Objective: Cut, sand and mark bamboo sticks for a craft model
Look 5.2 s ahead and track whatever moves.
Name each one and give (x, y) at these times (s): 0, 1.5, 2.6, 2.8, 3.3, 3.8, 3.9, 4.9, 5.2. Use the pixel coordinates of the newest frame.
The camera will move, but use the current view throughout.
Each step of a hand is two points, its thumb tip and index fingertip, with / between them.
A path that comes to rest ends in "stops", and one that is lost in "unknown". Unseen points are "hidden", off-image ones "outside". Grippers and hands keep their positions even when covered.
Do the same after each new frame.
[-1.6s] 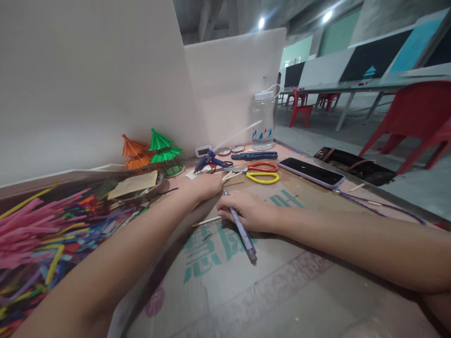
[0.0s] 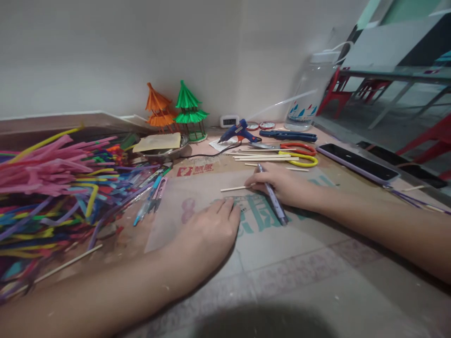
purple pen: (272, 195) (272, 203) stops
left hand: (224, 222)/(236, 211) (224, 227)/(230, 218) stops
right hand: (252, 188)/(246, 189) (248, 196)/(240, 197) stops

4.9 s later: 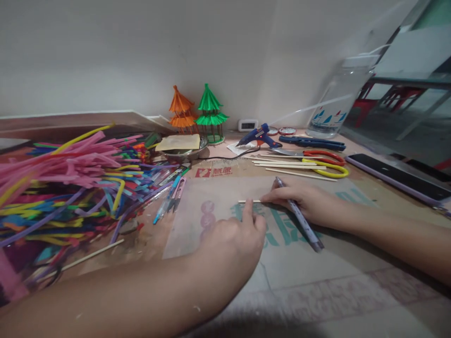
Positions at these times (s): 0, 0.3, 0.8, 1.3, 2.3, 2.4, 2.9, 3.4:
purple pen: (300, 216) (299, 215) (299, 215) (299, 215) (320, 177) (321, 176) (314, 182) (318, 162)
left hand: (246, 233)/(251, 223) (246, 233)/(250, 223) (245, 233)/(250, 225) (245, 231)/(249, 225) (240, 230)/(249, 226) (239, 231)/(247, 226) (240, 229)/(248, 224) (233, 230)/(244, 225)
right hand: (271, 204)/(261, 204) (271, 203)/(262, 204) (271, 204)/(262, 205) (271, 204)/(261, 204) (278, 183)/(290, 192) (278, 183)/(290, 192) (275, 189)/(290, 196) (289, 169)/(301, 186)

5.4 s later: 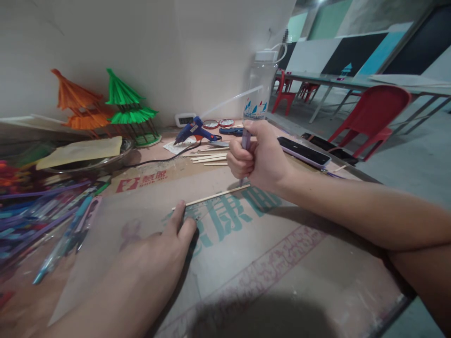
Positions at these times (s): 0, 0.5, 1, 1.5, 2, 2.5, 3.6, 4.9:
purple pen: (245, 152) (244, 150) (233, 170) (221, 197) stops
thin bamboo stick: hidden hidden (208, 199) (199, 201) stops
right hand: (243, 106)/(254, 153) (242, 104)/(247, 153) (209, 172)/(203, 180) (209, 202)/(200, 205) stops

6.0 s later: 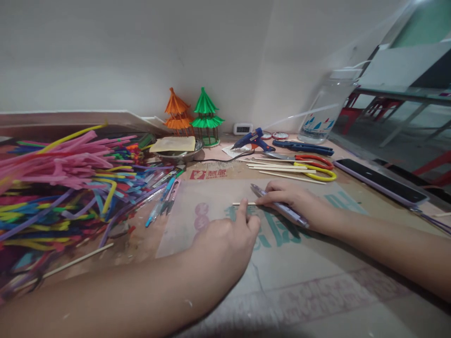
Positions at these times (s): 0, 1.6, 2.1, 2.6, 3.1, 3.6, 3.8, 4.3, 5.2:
purple pen: (280, 206) (308, 188) stops
left hand: (239, 233)/(244, 227) (231, 232)/(242, 230) (225, 234)/(236, 229) (227, 236)/(235, 230) (228, 236)/(236, 231) (226, 238)/(235, 231) (228, 236)/(236, 230) (234, 234)/(242, 232) (231, 234)/(237, 230)
right hand: (267, 208)/(256, 208) (273, 192)/(288, 197) stops

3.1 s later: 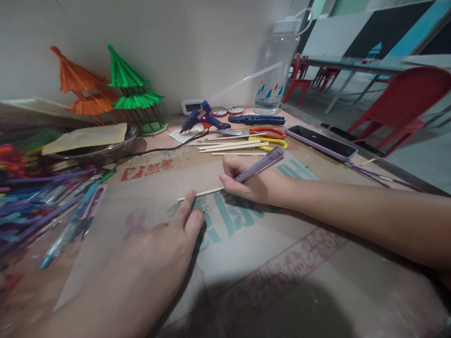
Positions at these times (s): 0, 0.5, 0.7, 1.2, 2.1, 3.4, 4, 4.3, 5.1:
purple pen: (254, 169) (254, 170) (254, 169) (254, 168) (255, 167) (280, 128) (253, 162) (262, 180) (250, 187)
thin bamboo stick: (213, 191) (213, 191) (213, 191) (213, 191) (213, 190) (197, 163) (168, 155) stops
thin bamboo stick: hidden hidden hidden hidden hidden hidden (235, 156) (210, 162) (203, 180)
left hand: (172, 241)/(193, 227) (170, 244)/(191, 228) (173, 241)/(192, 227) (178, 238)/(197, 227) (175, 238)/(192, 226) (166, 166)/(164, 170) (170, 178)/(172, 179) (180, 182)/(183, 174) (180, 198)/(170, 209)
right hand: (221, 179)/(236, 182) (221, 179)/(235, 181) (221, 179)/(235, 181) (222, 178)/(236, 181) (222, 176)/(235, 179) (240, 115)/(233, 129) (240, 154)/(240, 156) (224, 163)/(223, 165) (221, 177)/(220, 177)

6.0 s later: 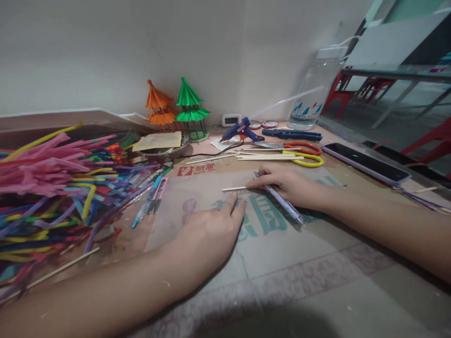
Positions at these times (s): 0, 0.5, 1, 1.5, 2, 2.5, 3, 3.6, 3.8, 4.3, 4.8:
left hand: (220, 224)/(242, 204) (221, 220)/(240, 203) (218, 218)/(240, 204) (221, 218)/(240, 205) (223, 218)/(239, 205) (219, 216)/(240, 206) (218, 215)/(239, 207) (222, 216)/(237, 210) stops
right hand: (258, 186)/(246, 188) (257, 187)/(245, 189) (256, 188)/(246, 190) (257, 188)/(245, 189) (257, 188)/(245, 190) (258, 188)/(246, 190) (257, 188)/(252, 189) stops

